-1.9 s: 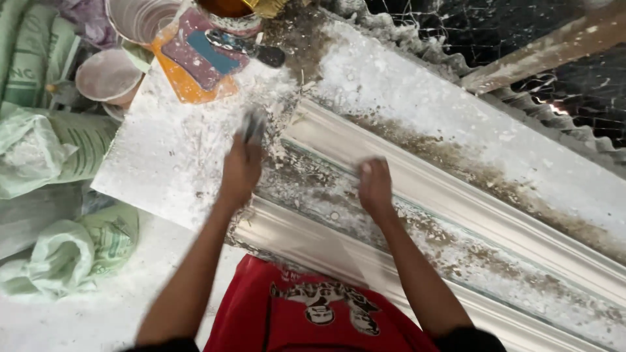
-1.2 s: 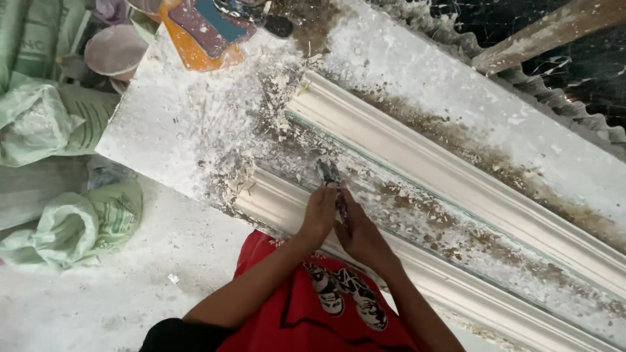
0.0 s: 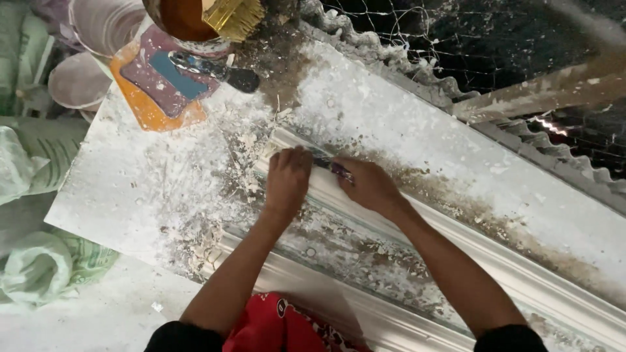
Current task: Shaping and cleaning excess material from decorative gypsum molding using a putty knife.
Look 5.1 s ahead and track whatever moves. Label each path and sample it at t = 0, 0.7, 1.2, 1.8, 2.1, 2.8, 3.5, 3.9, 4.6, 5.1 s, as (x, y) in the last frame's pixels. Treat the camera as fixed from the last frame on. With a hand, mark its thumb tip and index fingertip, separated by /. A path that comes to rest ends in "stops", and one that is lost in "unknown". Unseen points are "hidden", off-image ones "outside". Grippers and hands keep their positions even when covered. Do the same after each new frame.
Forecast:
putty knife with purple handle: (318, 162) (317, 152) (322, 158) (317, 159) (316, 158) (285, 243) (274, 253) (259, 169) (265, 124) (284, 125)
left hand: (302, 167)/(307, 153) (301, 161)/(302, 146) (306, 166)/(305, 153) (296, 167)/(299, 158) (291, 175)/(299, 158) (287, 256)/(291, 250) (279, 253)/(278, 253) (271, 174)/(286, 162) (267, 131)/(278, 129) (286, 133)/(297, 130)
right hand: (338, 179)/(333, 162) (335, 167)/(330, 150) (341, 175)/(329, 150) (335, 176)/(323, 150) (335, 175)/(323, 151) (292, 301)/(294, 282) (336, 293)/(348, 283) (368, 263)/(385, 256) (372, 252)/(397, 244) (373, 251)/(400, 243)

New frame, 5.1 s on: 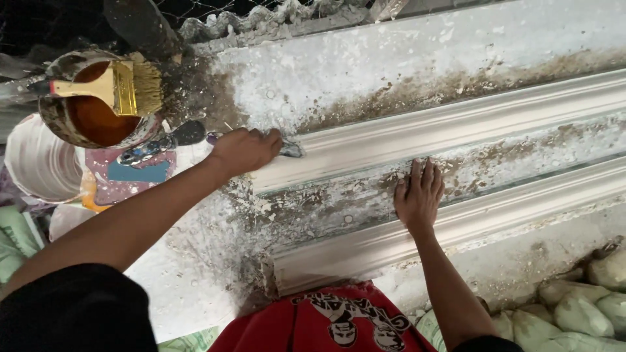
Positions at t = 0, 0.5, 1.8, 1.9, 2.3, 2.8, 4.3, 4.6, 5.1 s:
putty knife with purple handle: (256, 144) (263, 139) (294, 134) (314, 134) (308, 135) (358, 121) (420, 118) (419, 123) (392, 122)
left hand: (263, 149)/(269, 139) (267, 144)/(283, 131) (303, 141)/(304, 133) (321, 138)/(324, 129) (317, 139)/(320, 128) (371, 123)/(366, 126) (430, 127)/(438, 116) (433, 134)/(439, 118) (405, 130)/(414, 114)
right hand: (403, 181)/(418, 159) (401, 180)/(416, 158) (399, 180)/(414, 159) (399, 180)/(414, 159) (397, 181)/(413, 160) (396, 187)/(414, 165) (567, 157)/(578, 138) stops

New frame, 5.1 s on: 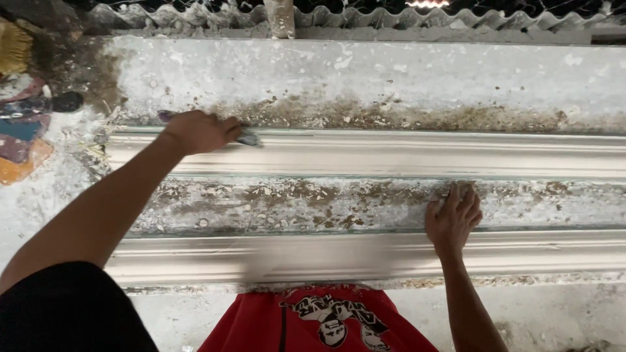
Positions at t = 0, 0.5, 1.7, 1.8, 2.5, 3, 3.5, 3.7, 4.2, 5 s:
putty knife with purple handle: (209, 128) (233, 130) (294, 131) (293, 132) (317, 130) (322, 147) (292, 150) (294, 150) (305, 151) (361, 140)
left hand: (224, 137)/(246, 125) (250, 142)/(261, 130) (311, 141)/(306, 133) (305, 140)/(312, 133) (327, 139)/(336, 134) (329, 151)/(337, 144) (307, 152)/(309, 144) (311, 152)/(313, 142) (319, 155)/(325, 142) (371, 144)/(375, 135)
right hand: (436, 201)/(456, 183) (434, 199)/(458, 180) (434, 200)/(453, 178) (433, 200)/(453, 180) (433, 201)/(458, 183) (436, 204)/(461, 185) (404, 235)/(418, 217) (406, 239)/(419, 220) (496, 226)/(497, 212) (547, 173)/(571, 163)

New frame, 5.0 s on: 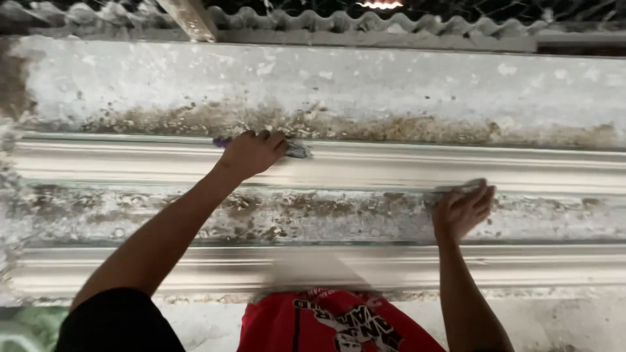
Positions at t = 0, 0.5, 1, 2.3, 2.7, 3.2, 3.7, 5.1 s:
putty knife with purple handle: (262, 147) (265, 141) (272, 139) (290, 141) (292, 139) (285, 136) (301, 139) (341, 141)
left hand: (273, 151)/(280, 141) (273, 150)/(281, 141) (284, 147)/(286, 142) (297, 145)/(306, 139) (301, 145)/(307, 140) (293, 147)/(302, 138) (313, 146)/(319, 139) (342, 145)/(356, 138)

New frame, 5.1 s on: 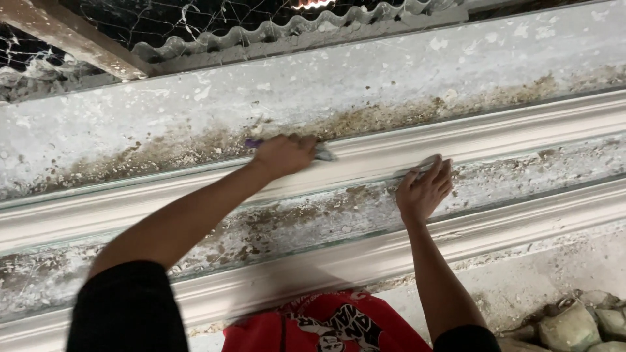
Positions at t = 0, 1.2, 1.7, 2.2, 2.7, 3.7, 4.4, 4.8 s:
putty knife with purple handle: (290, 149) (317, 141) (283, 172) (279, 172) (308, 153) (342, 140) (347, 135) (371, 130)
left hand: (291, 152)/(303, 143) (329, 148)/(327, 144) (295, 168)/(300, 153) (288, 169)/(296, 153) (319, 151)/(330, 136) (354, 147)/(358, 138) (365, 146)/(365, 141) (385, 137)/(386, 132)
right hand: (417, 168)/(442, 155) (414, 169)/(438, 155) (414, 172)/(438, 159) (468, 183)/(464, 169) (496, 157)/(517, 135) stops

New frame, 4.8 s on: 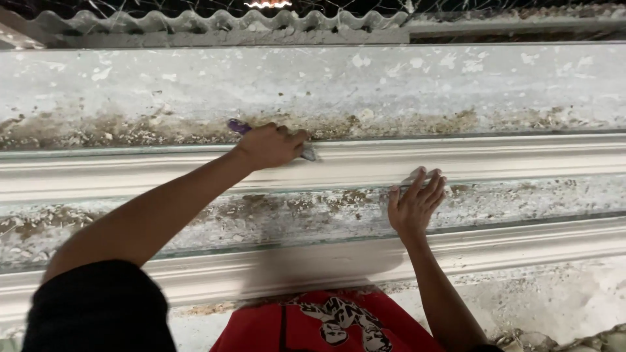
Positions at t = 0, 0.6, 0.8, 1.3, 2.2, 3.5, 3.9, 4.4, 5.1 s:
putty knife with purple handle: (273, 140) (271, 141) (270, 141) (279, 143) (254, 259) (272, 258) (302, 212) (327, 150) (359, 149)
left hand: (286, 150)/(289, 145) (284, 151)/(293, 144) (284, 153)/(292, 147) (291, 153)/(298, 146) (263, 254)/(259, 232) (282, 240)/(275, 230) (314, 202)/(310, 193) (342, 154)/(352, 146) (374, 157)/(374, 147)
right hand: (396, 186)/(425, 168) (394, 187)/(424, 169) (393, 186)/(424, 169) (394, 187)/(424, 170) (393, 191)/(417, 173) (516, 191)/(529, 177) (498, 190)/(524, 179) (501, 185)/(523, 176) (510, 187)/(533, 178)

